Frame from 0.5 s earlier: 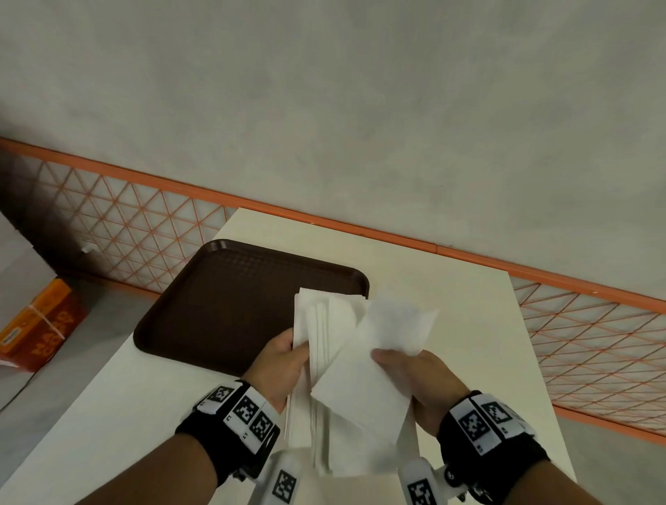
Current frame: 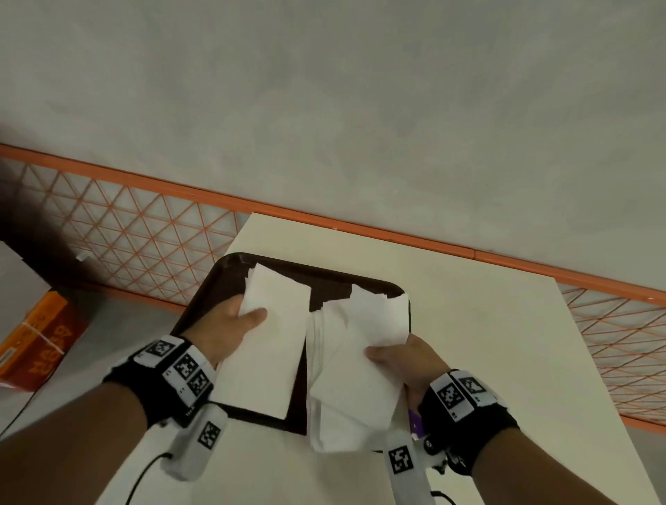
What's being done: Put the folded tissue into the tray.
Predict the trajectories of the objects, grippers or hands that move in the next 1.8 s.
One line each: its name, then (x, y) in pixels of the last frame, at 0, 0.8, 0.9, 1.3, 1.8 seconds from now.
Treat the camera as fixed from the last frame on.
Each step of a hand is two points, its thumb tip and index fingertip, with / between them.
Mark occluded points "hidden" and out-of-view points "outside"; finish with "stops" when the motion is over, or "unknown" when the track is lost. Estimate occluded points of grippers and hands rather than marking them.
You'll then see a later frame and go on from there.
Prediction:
neat stack of white folded tissues: (264, 340) (245, 315) (239, 315) stops
loose stack of white folded tissues: (356, 369) (337, 334) stops
left hand: (265, 308)/(267, 308) (230, 301)/(222, 291) (234, 302)/(222, 283) (328, 355)/(311, 324) (321, 350)/(303, 347)
right hand: (361, 353)/(367, 341) (347, 327)/(369, 318) (347, 324)/(369, 316) (363, 320)/(373, 318) (353, 321)/(368, 335)

